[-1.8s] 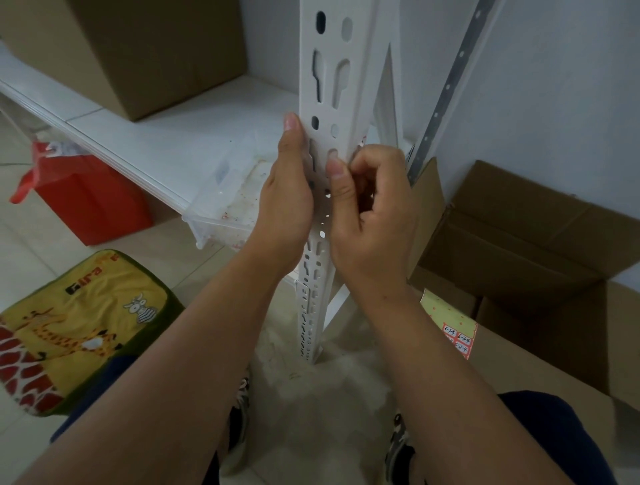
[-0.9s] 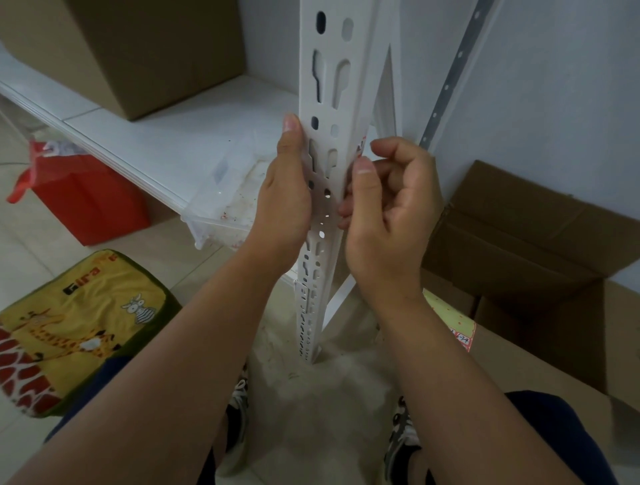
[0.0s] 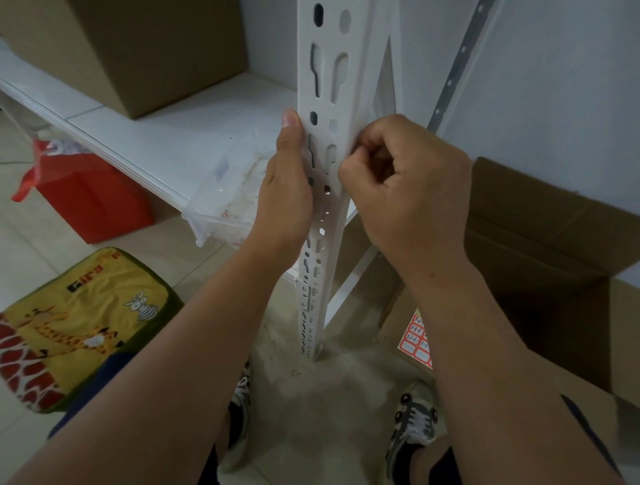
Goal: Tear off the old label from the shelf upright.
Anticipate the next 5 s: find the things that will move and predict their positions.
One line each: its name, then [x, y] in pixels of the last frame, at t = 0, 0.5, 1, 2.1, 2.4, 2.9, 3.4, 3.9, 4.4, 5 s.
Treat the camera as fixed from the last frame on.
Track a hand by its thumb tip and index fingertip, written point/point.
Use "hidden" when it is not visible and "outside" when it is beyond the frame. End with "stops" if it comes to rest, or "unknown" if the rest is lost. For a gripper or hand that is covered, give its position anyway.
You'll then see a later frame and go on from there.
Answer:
white label scrap with handwriting: [357, 147] [370, 162] [365, 160] [359, 157] [364, 157] [372, 157] hidden hidden hidden hidden
left hand: [289, 111]/[344, 127] [292, 117]/[331, 123] [341, 162]/[338, 142] [332, 168]/[359, 152] [329, 175]/[363, 159] [345, 174]/[368, 151] [343, 169]/[357, 190] [258, 128]/[271, 185] [270, 169]/[268, 204] [322, 137]/[297, 86]
right hand: [362, 139]/[359, 152] [380, 163]/[372, 169] [391, 169]/[369, 171] [370, 162]/[371, 141] [367, 159]/[367, 151] [386, 162]/[380, 157] [360, 175]/[360, 172] [367, 176]/[357, 170] [369, 177]/[358, 186] [364, 180]/[334, 188]

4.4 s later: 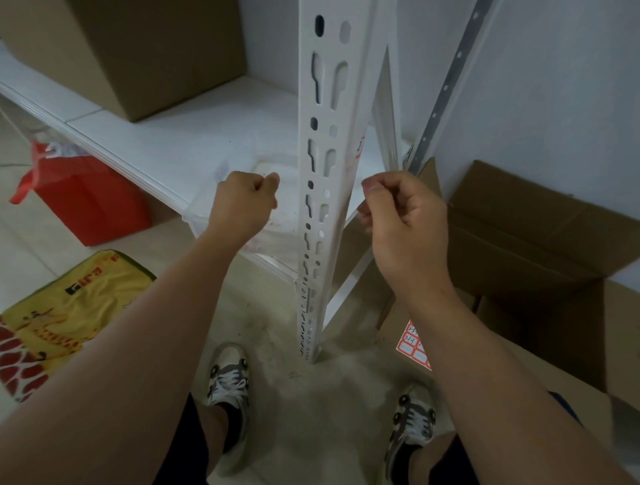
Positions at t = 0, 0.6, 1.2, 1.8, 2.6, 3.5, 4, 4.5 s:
left hand: [271, 172]/[269, 207] [323, 142]/[298, 92] [354, 150]/[286, 100] [358, 144]/[291, 84] [366, 153]/[367, 145] [379, 202]/[361, 130] [395, 186]/[372, 158] [312, 132]/[348, 146]
right hand: [368, 181]/[357, 189] [363, 183]/[334, 192] [378, 195]/[343, 188] [386, 181]/[353, 192] [380, 156]/[369, 146] [415, 148]/[406, 145] [388, 151]/[376, 151] [371, 154]/[371, 141]

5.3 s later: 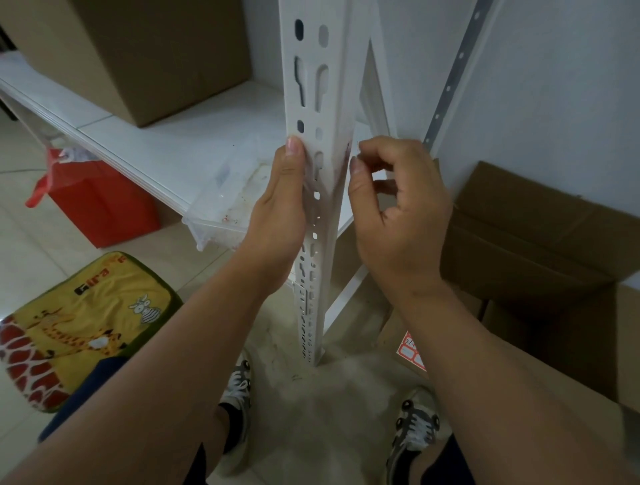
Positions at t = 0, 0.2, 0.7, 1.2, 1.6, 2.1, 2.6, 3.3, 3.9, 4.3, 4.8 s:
left hand: [297, 135]/[330, 145] [293, 134]/[330, 146] [290, 140]/[328, 158] [294, 142]/[327, 160] [293, 142]/[328, 152] [296, 144]/[332, 153] [297, 144]/[329, 158] [294, 144]/[327, 154] stops
right hand: [364, 155]/[365, 146] [360, 148]/[388, 128] [357, 141]/[381, 125] [359, 143]/[373, 126] [358, 141]/[372, 130] [357, 142]/[364, 134] [351, 146]/[358, 140] [354, 138]/[372, 141] [353, 150]/[372, 145] [351, 142]/[370, 139] [350, 141]/[369, 136]

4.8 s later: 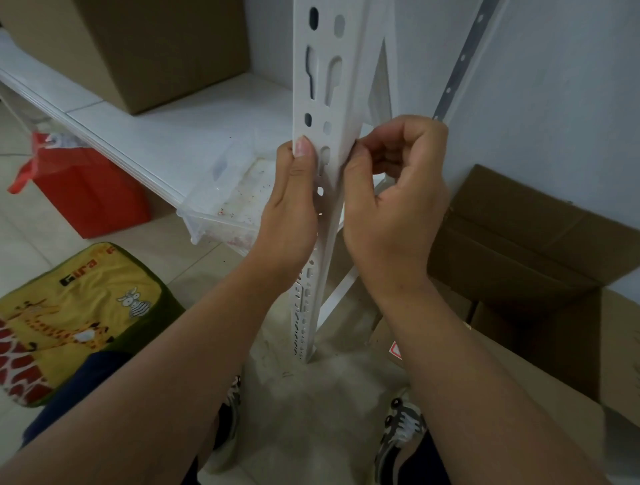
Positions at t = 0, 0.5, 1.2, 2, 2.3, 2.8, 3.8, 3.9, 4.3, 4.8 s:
red and white label remnant: hidden hidden hidden [358, 145] [357, 143] [364, 156] [370, 162] [368, 158] [378, 158] [370, 162]
left hand: [299, 137]/[332, 148] [297, 140]/[329, 151] [299, 141]/[331, 152] [300, 143]/[331, 151] [299, 142]/[329, 155] [303, 144]/[334, 153] [319, 158]/[323, 144] [317, 158]/[323, 145] [322, 162]/[309, 131] [338, 180]/[320, 141]
right hand: [358, 137]/[379, 133] [359, 138]/[376, 127] [355, 130]/[363, 131] [356, 147]/[360, 141] [364, 138]/[368, 143] [374, 157]/[361, 165] [354, 157]/[357, 170] [357, 155]/[356, 166] [377, 160]/[360, 202] [366, 172]/[350, 182]

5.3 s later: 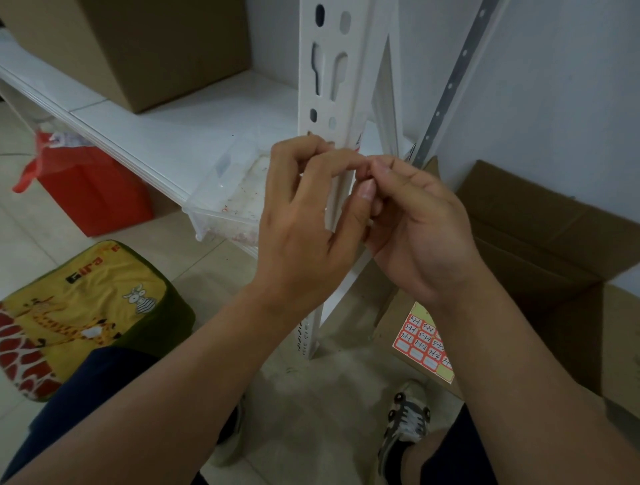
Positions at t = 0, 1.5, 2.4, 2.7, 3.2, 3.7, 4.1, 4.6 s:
left hand: [356, 176]/[349, 158] [297, 149]/[339, 168] [291, 156]/[331, 177] [294, 157]/[333, 177] [289, 156]/[330, 177] [293, 155]/[330, 179] [292, 158]/[338, 178] [292, 156]/[332, 175]
right hand: [369, 164]/[347, 173] [368, 164]/[372, 144] [345, 170]/[352, 167] [343, 167]/[349, 168] [353, 173]/[368, 169] [340, 171]/[351, 170] [341, 174]/[348, 182] [363, 147]/[367, 138]

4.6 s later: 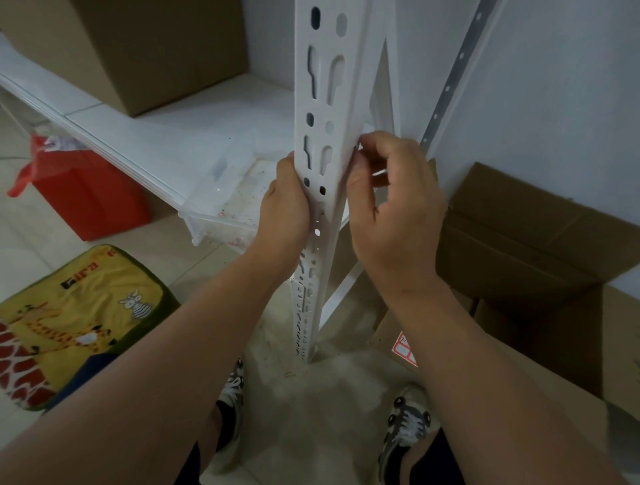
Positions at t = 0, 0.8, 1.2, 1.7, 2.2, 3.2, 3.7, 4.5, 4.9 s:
tiny red and white label scrap: [357, 148] [356, 149] [359, 143] [355, 147] [366, 163] [357, 169] [352, 168] hidden hidden
left hand: [288, 160]/[329, 179] [288, 160]/[325, 182] [286, 158]/[329, 176] [287, 162]/[321, 183] [283, 161]/[321, 181] [345, 169]/[339, 170] [350, 168]/[342, 163] [305, 140]/[309, 176] [297, 141]/[291, 162]
right hand: [360, 151]/[364, 142] [358, 139]/[357, 149] [361, 148]/[366, 133] [356, 142]/[360, 148] [371, 166]/[360, 168] [377, 177]/[346, 190] [375, 181]/[346, 187] [387, 174]/[346, 172] [391, 176]/[358, 177]

